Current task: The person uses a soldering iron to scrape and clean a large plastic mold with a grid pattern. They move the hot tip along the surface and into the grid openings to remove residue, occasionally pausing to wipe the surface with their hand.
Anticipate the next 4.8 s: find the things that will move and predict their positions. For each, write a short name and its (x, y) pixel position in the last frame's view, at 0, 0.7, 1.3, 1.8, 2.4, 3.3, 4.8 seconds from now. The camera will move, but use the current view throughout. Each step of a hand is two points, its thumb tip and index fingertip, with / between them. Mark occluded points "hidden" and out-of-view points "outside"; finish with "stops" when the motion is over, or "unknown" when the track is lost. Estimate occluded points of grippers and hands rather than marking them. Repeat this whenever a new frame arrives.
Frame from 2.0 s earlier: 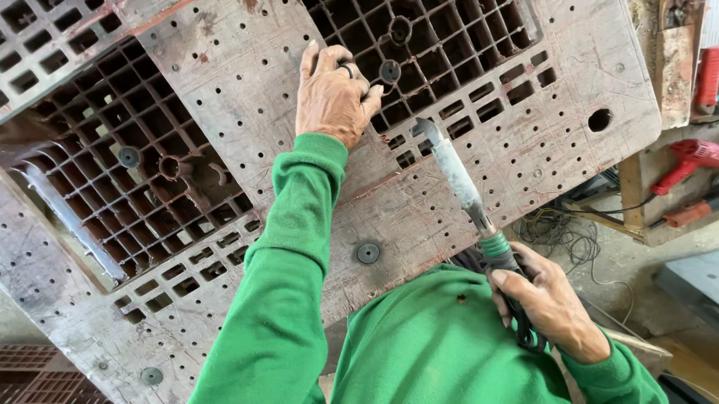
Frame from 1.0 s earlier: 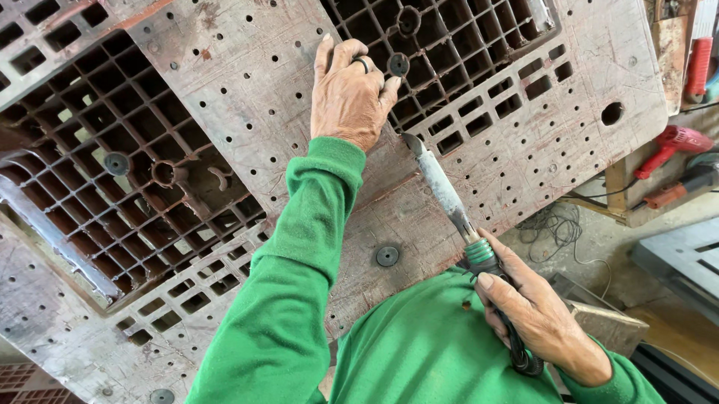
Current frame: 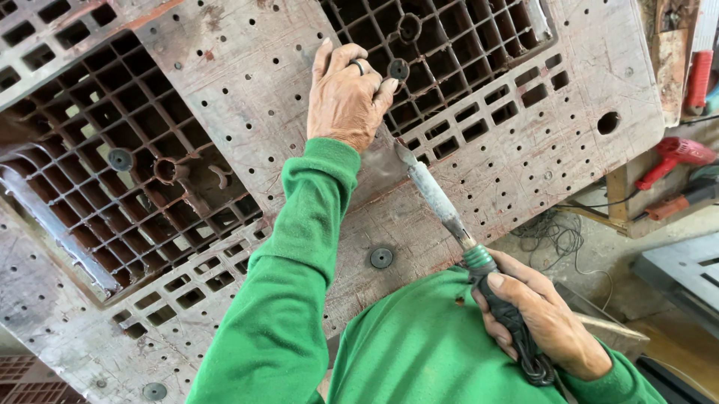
soldering iron with green and black handle: (467, 240) (459, 235) (467, 229) (464, 232) (475, 214) (499, 208) (508, 220)
right hand: (491, 276)/(469, 254) (481, 269)/(463, 244) (491, 274)/(479, 236) (490, 269)/(468, 237) (493, 273)/(495, 207) (541, 275)/(526, 200) (536, 281)/(530, 214)

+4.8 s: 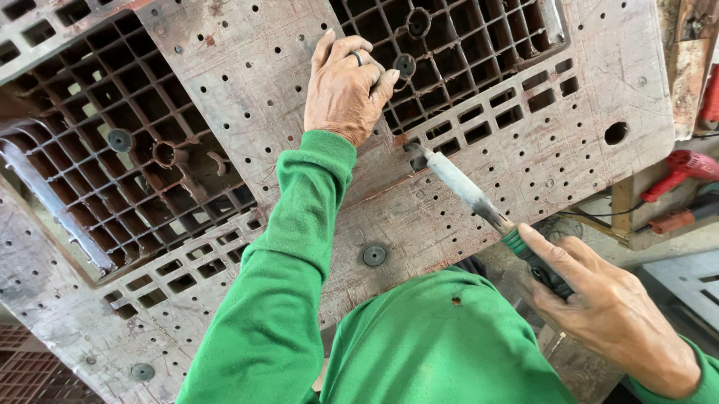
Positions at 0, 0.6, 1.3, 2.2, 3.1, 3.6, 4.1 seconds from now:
soldering iron with green and black handle: (504, 226) (489, 207) (502, 218) (475, 225) (467, 216) (465, 217) (476, 210)
right hand: (530, 289)/(527, 221) (537, 273)/(505, 204) (540, 287)/(530, 214) (506, 271)/(490, 232) (499, 261)/(483, 222) (499, 262)/(480, 223) (511, 272)/(492, 222)

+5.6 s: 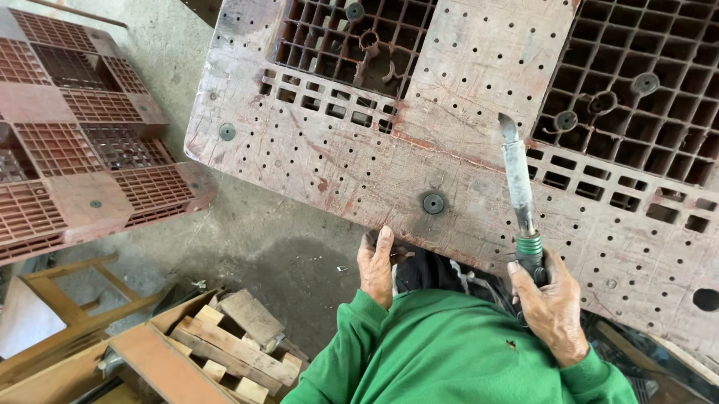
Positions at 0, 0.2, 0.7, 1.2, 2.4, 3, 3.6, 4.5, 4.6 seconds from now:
soldering iron with green and black handle: (527, 228) (529, 228) (551, 227) (563, 238) (560, 242) (449, 348) (424, 325) (467, 306) (469, 305)
left hand: (386, 230)/(392, 232) (389, 227)/(395, 225) (389, 235)/(395, 229) (340, 248)/(347, 240) (391, 262)/(398, 237) (405, 176)/(407, 164) (405, 167)/(408, 158) (380, 145)/(390, 132) (377, 140)/(387, 125)
right hand: (514, 266)/(523, 249) (515, 266)/(522, 250) (526, 259)/(534, 256) (529, 264)/(536, 263) (528, 272)/(546, 256) (440, 389)/(467, 356) (412, 365)/(443, 328) (472, 352)/(491, 302) (476, 351)/(493, 300)

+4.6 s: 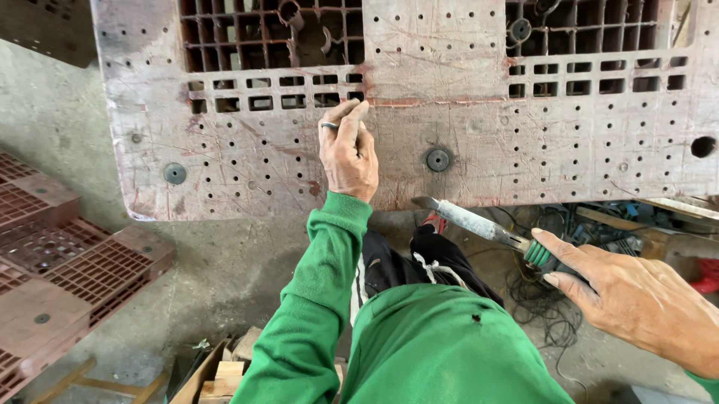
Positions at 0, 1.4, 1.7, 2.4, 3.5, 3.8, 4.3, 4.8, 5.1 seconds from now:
soldering iron with green and black handle: (521, 244) (508, 258) (507, 257) (519, 231) (505, 253) (507, 254) (504, 267) (475, 282) (452, 286)
right hand: (553, 282)/(540, 229) (528, 293)/(530, 246) (530, 294)/(530, 246) (552, 272)/(542, 217) (517, 298)/(525, 243) (518, 297)/(524, 240) (519, 316)/(523, 254) (473, 331)/(498, 277) (442, 338)/(472, 284)

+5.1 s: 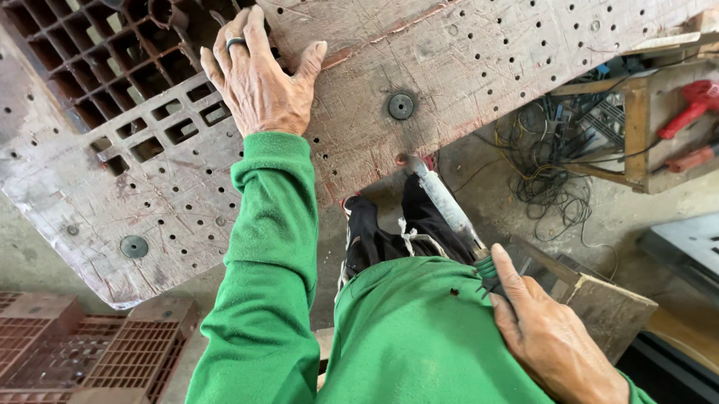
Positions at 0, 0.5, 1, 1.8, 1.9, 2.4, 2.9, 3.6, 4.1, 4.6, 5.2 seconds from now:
soldering iron with green and black handle: (479, 249) (480, 243) (517, 204) (528, 213) (518, 223) (510, 218) (506, 221) (499, 220) (510, 212) stops
left hand: (326, 47)/(258, 4) (339, 52)/outside (342, 33)/(261, 3) (342, 32)/(278, 16) (342, 31)/(278, 17) (340, 29)/(276, 19) (340, 27)/(277, 12) (338, 23)/(273, 12) (338, 25)/(271, 9) (337, 23)/(273, 14) (338, 24)/(275, 15)
right hand: (489, 305)/(498, 239) (494, 297)/(496, 231) (559, 250)/(528, 190) (568, 247)/(537, 195) (561, 255)/(534, 204) (546, 249)/(529, 202) (537, 252)/(522, 205) (529, 256)/(512, 204) (539, 252)/(520, 193) stops

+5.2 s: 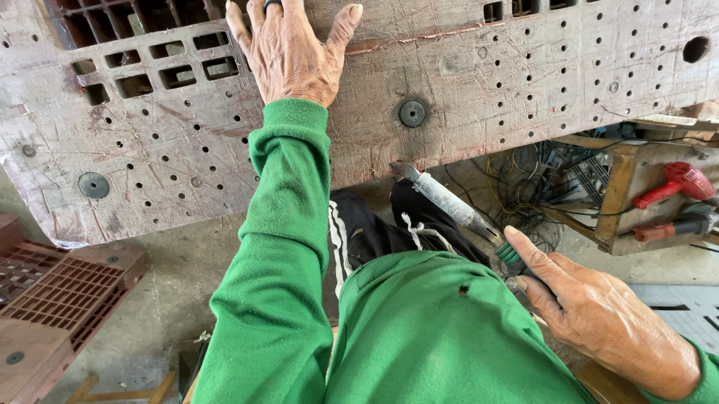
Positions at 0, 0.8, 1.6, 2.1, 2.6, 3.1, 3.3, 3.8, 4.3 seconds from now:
soldering iron with green and black handle: (497, 239) (501, 230) (490, 251) (484, 248) (488, 257) (478, 262) (479, 258) (485, 257) (487, 249)
left hand: (363, 10)/outside (360, 8)/outside (360, 11)/outside (358, 12)/outside (358, 4)/outside outside stops
right hand: (519, 291)/(509, 222) (530, 282)/(513, 221) (504, 304)/(506, 237) (498, 300)/(498, 232) (508, 306)/(505, 247) (492, 306)/(493, 244) (493, 303)/(495, 239) (499, 303)/(501, 234) (501, 295)/(503, 233)

